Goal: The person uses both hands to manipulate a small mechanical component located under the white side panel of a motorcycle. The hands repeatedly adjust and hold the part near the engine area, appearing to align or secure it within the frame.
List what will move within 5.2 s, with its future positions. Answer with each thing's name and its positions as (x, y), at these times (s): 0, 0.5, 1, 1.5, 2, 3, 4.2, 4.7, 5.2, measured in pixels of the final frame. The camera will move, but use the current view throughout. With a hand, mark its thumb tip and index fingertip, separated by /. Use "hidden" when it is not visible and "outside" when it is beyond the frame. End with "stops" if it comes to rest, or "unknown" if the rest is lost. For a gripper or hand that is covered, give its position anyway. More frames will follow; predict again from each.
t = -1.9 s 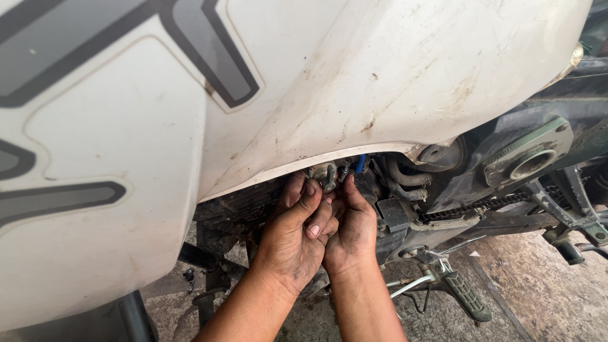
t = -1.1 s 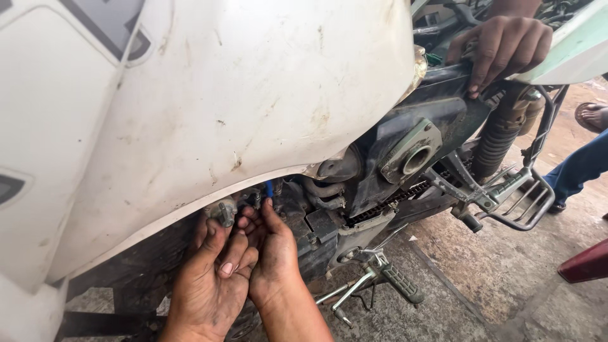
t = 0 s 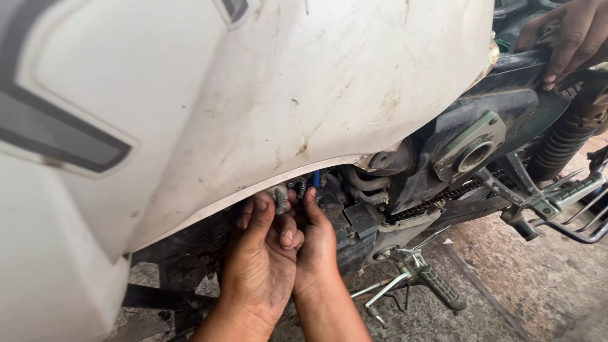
small metal fuel valve: (276, 198) (277, 197) (275, 199) (277, 201) (275, 196) (274, 194) (268, 194) (273, 192) (266, 180)
left hand: (256, 195)/(276, 195) (254, 200)/(267, 190) (252, 199)/(268, 191) (251, 201)/(270, 191) (249, 200)/(262, 203) (251, 201)/(264, 203) (249, 196)/(266, 194) (248, 202)/(268, 201) (236, 204)/(256, 187)
right hand: (313, 190)/(289, 198) (307, 196)/(282, 202) (304, 190)/(280, 198) (305, 190)/(274, 200) (304, 191)/(279, 202) (306, 187)/(280, 194) (307, 189)/(284, 193) (304, 189)/(282, 195) (290, 182)/(273, 186)

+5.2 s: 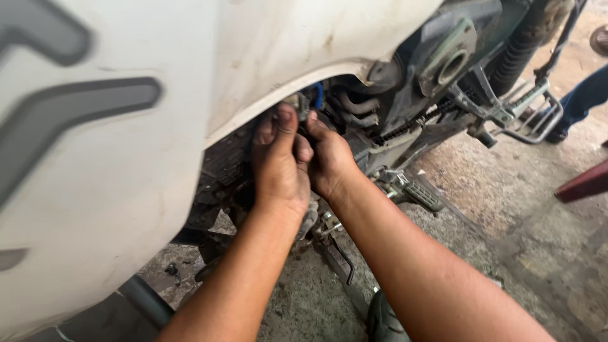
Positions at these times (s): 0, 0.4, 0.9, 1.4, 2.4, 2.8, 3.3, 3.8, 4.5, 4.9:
left hand: (286, 111)/(294, 105) (289, 106)/(297, 99) (293, 107)/(302, 112) (295, 108)/(310, 109) (290, 108)/(300, 110) (290, 107)/(298, 116) stops
right hand: (312, 112)/(297, 116) (318, 115)/(303, 119) (326, 114)/(309, 119) (325, 118)/(310, 124) (321, 119)/(309, 129) stops

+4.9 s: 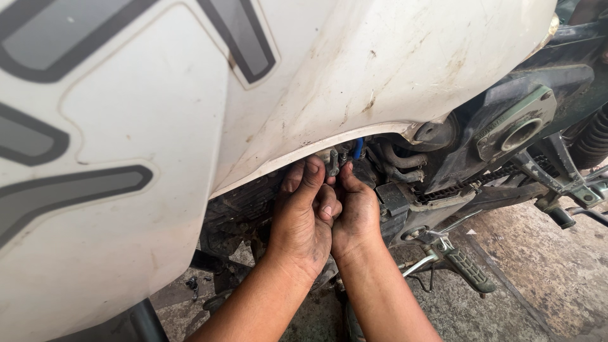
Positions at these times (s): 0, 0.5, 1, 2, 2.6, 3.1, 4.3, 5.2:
left hand: (312, 161)/(321, 168) (310, 160)/(319, 169) (310, 160)/(320, 168) (312, 161)/(319, 172) (311, 162)/(310, 178) (315, 161)/(313, 170) (315, 161)/(315, 172) (313, 160)/(313, 177)
right hand: (350, 164)/(335, 176) (350, 165)/(334, 175) (350, 163)/(333, 173) (352, 163)/(331, 175) (352, 166)/(330, 170) (403, 211)/(382, 211) (358, 170)/(334, 177) (354, 164)/(331, 171)

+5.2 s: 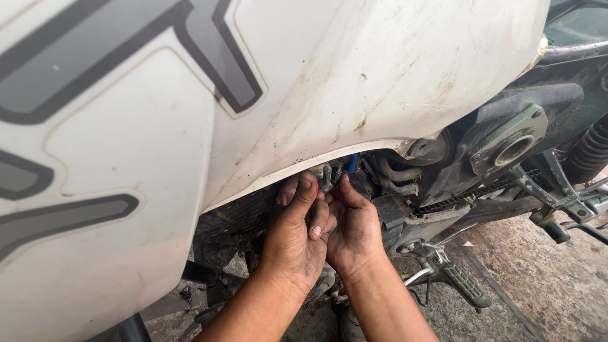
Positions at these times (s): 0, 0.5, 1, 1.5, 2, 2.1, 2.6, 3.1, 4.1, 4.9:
left hand: (305, 175)/(306, 191) (305, 176)/(305, 193) (304, 176)/(303, 190) (304, 176)/(309, 181) (305, 175)/(307, 178) (305, 176)/(308, 177) (305, 175)/(308, 176) (304, 177)/(306, 178) (301, 178)/(309, 182) (299, 178)/(311, 184)
right hand: (348, 177)/(325, 184) (346, 176)/(321, 183) (346, 179)/(320, 188) (345, 179)/(314, 183) (346, 177)/(315, 183) (346, 175)/(314, 183) (345, 176)/(315, 186) (343, 176)/(312, 183) (345, 172)/(318, 183) (346, 178)/(324, 185)

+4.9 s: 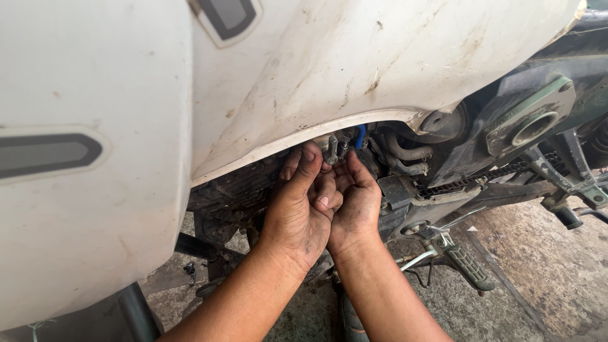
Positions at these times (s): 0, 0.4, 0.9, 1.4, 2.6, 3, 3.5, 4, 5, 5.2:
left hand: (306, 148)/(318, 158) (306, 148)/(316, 155) (306, 146)/(312, 156) (305, 148)/(312, 155) (310, 144)/(322, 140) (322, 161)/(324, 145) (334, 159)/(330, 147) (330, 161)/(327, 158) stops
right hand: (355, 155)/(331, 161) (351, 150)/(331, 166) (356, 149)/(327, 153) (353, 151)/(330, 162) (354, 158)/(359, 145) (346, 141)/(354, 131) (345, 140)/(351, 130) stops

